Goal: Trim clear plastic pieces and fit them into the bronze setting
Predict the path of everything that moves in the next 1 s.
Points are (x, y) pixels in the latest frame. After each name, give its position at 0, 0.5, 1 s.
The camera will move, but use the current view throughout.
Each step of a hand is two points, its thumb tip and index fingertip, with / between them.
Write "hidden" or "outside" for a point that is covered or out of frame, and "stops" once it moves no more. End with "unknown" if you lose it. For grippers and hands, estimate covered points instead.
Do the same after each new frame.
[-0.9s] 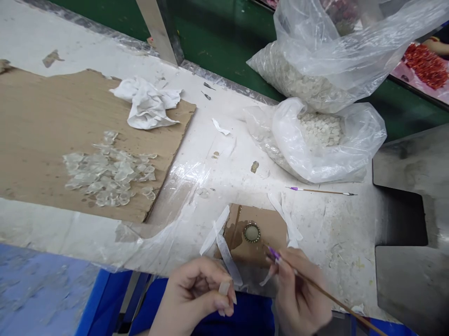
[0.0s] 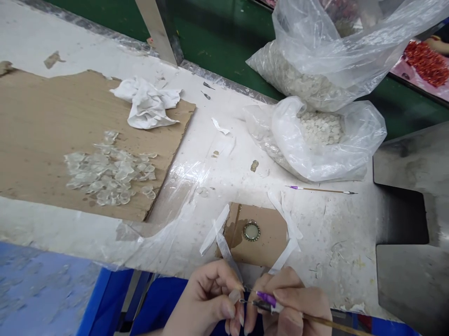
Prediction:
right hand: (290, 309)/(271, 300) (281, 314)/(269, 302) (282, 310)/(268, 300)

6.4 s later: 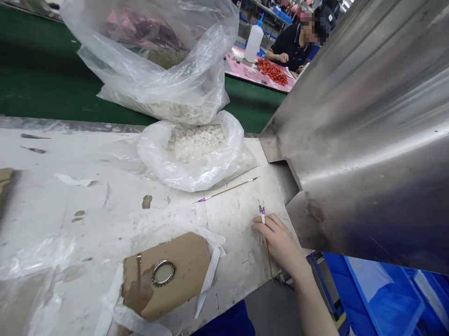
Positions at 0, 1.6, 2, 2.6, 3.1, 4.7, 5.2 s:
wooden trimming tool with purple and black tips: (265, 231) (204, 323) (202, 313) (192, 295) (185, 283) hidden hidden
right hand: (266, 226)/(251, 235) outside outside unknown

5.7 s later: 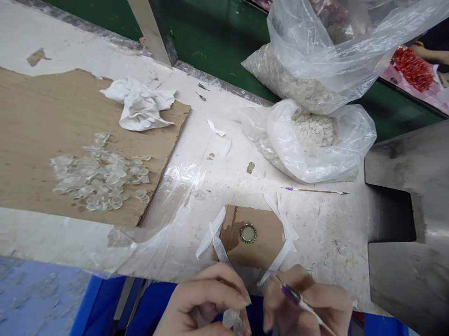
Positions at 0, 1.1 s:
left hand: outside/(239, 310) outside/(251, 313)

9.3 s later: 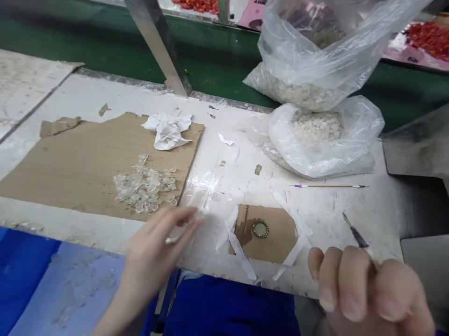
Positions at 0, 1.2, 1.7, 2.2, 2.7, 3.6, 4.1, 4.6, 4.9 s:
wooden trimming tool with purple and black tips: (366, 248) hidden hidden hidden (294, 249) (281, 249) (273, 256) (264, 264) (268, 263)
small clear plastic piece: hidden hidden hidden hidden hidden (243, 253) (246, 263) (247, 261) (247, 258)
left hand: (196, 216)/(197, 216) (175, 156)/(171, 145) (173, 164)/(170, 152) (212, 199)/(219, 194) (211, 228)/(219, 226) (244, 262)/(240, 245) (250, 272)/(244, 256) (248, 262)/(250, 257) (258, 263)/(258, 257)

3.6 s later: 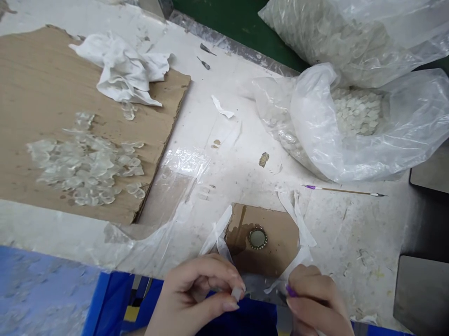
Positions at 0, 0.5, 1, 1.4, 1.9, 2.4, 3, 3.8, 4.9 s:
wooden trimming tool with purple and black tips: (293, 294) (283, 309) (270, 327) (278, 330) (308, 305) (298, 333) outside outside outside
small clear plastic piece: (237, 293) (241, 313) (243, 317) (244, 315) (230, 301) (234, 308) (237, 319) (238, 319) (241, 326)
left hand: (237, 301)/(235, 285) (245, 323)/(239, 309) (245, 314)/(249, 315) (261, 326)/(261, 317) (235, 307)/(233, 302) (233, 311)/(237, 301) (234, 328)/(239, 321) (242, 325)/(244, 313) outside/(236, 321)

